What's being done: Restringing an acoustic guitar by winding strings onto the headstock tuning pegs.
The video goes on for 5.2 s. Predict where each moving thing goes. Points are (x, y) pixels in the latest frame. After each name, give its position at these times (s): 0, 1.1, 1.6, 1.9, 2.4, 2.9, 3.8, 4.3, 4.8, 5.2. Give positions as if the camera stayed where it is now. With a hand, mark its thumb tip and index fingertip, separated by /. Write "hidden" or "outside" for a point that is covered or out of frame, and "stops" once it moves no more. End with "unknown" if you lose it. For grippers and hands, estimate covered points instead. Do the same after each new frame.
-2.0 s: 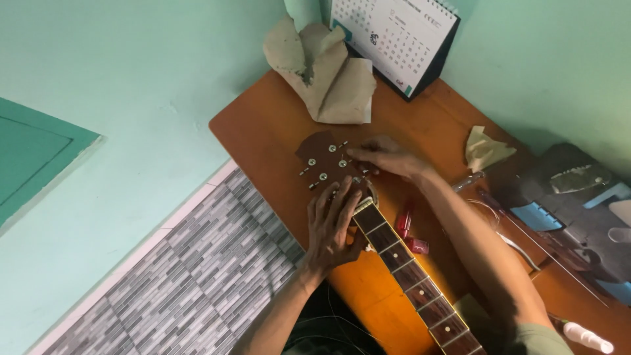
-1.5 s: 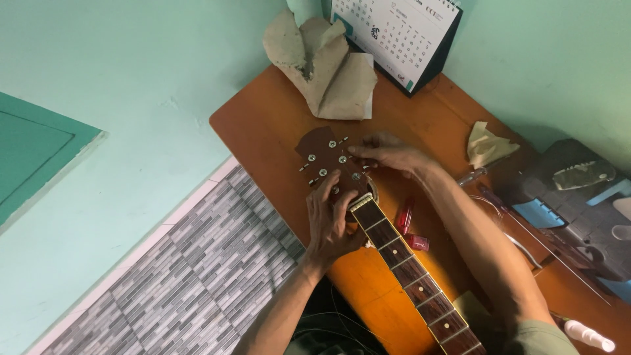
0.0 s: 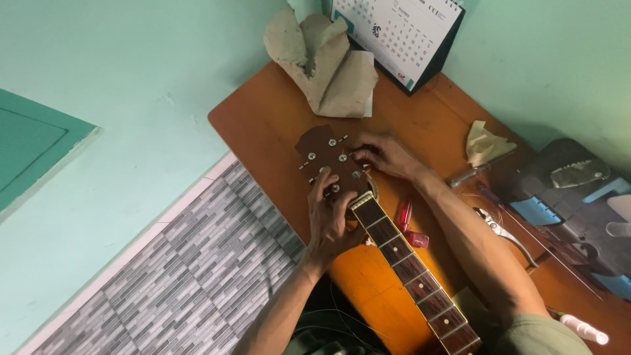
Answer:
right hand: (349, 159)/(349, 154) (354, 162)/(349, 139) (355, 151)/(362, 162) (358, 157)/(353, 153) (354, 161)/(351, 150) (356, 154)/(353, 144) (368, 159)/(362, 157) (367, 152)/(354, 150) (355, 150)/(365, 159) (361, 151)/(354, 148)

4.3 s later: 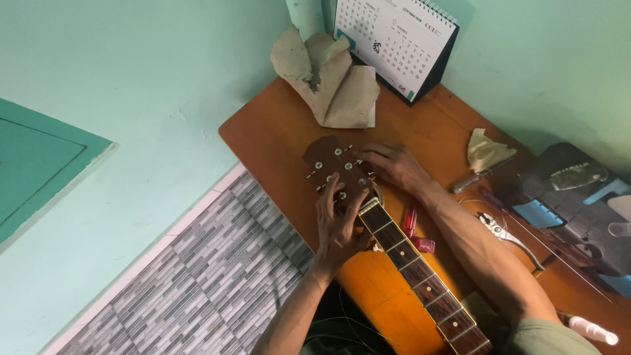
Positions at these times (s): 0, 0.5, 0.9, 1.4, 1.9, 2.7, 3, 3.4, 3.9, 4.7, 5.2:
right hand: (369, 160)/(357, 159) (358, 159)/(368, 167) (363, 160)/(357, 157) (357, 156)/(366, 166) (358, 168)/(354, 158) (361, 164)/(360, 155) (360, 166)/(351, 158) (358, 159)/(361, 173) (357, 170)/(354, 157) (359, 167)/(357, 160) (353, 168)/(351, 144)

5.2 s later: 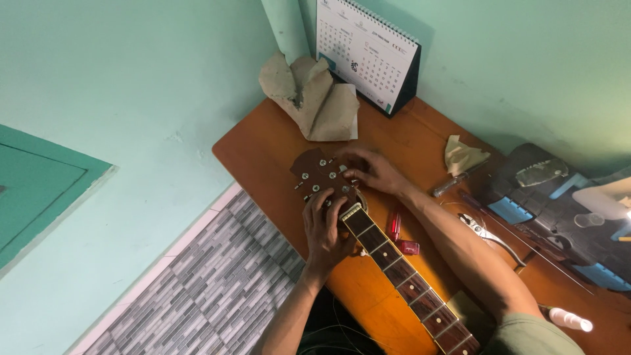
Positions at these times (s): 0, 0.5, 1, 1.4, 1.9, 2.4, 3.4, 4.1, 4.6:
thin steel guitar string: (343, 195) (343, 195) (326, 173) stops
left hand: (349, 234)/(347, 197) (348, 230)/(346, 196) (320, 174)/(324, 166) (323, 175)/(324, 174) (321, 173)/(325, 173) (329, 175)/(322, 174) (317, 180)/(322, 173) (322, 174)/(322, 170) (324, 173)/(323, 173)

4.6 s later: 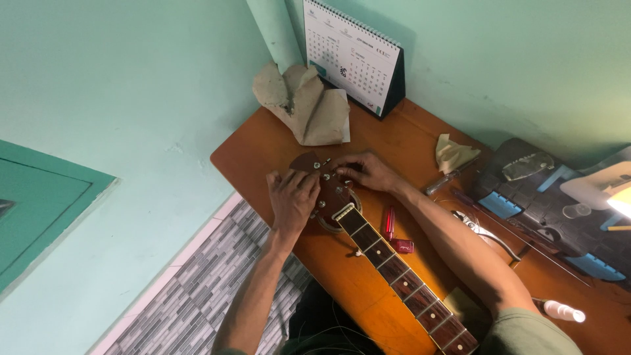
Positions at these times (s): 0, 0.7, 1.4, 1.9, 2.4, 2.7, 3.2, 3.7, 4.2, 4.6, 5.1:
left hand: (319, 177)/(318, 177) (320, 185)/(318, 164) (311, 179)/(318, 172) (306, 181)/(315, 177) (310, 176)/(316, 174) (315, 176)/(315, 173) (311, 177)/(313, 169) (313, 173)/(308, 174) (306, 170)/(302, 168) (304, 170)/(302, 162) (305, 178)/(315, 177)

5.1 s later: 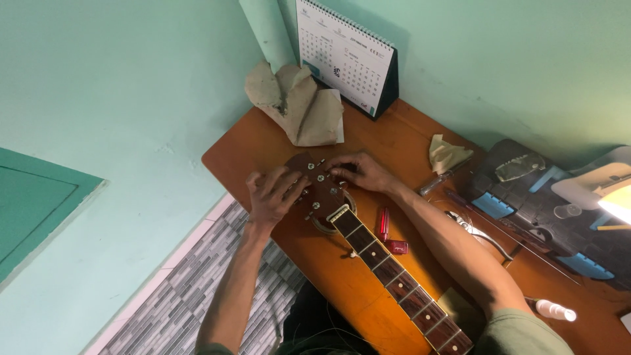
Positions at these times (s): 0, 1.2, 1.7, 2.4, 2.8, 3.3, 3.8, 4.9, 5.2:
thin steel guitar string: (310, 178) (311, 176) (306, 178) (310, 177) (311, 176) (305, 178) (303, 177) (330, 194) (329, 194)
left hand: (298, 179)/(308, 178) (299, 170)/(302, 167) (289, 168)/(286, 160) (295, 169)/(291, 158) (300, 165)/(298, 161) (302, 184)/(302, 176) (298, 178)/(295, 176) (334, 222)/(335, 193) (335, 223)/(333, 197)

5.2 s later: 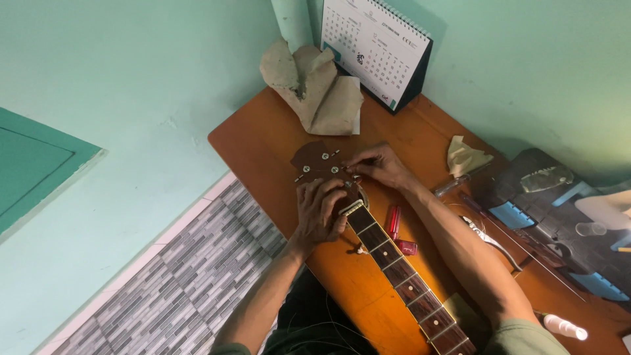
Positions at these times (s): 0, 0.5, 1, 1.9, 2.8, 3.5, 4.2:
right hand: (348, 170)/(345, 169) (347, 163)/(342, 164) (345, 171)/(342, 164) (344, 172)/(339, 164) (352, 167)/(354, 173) (346, 169)/(338, 157) (347, 169)/(343, 155)

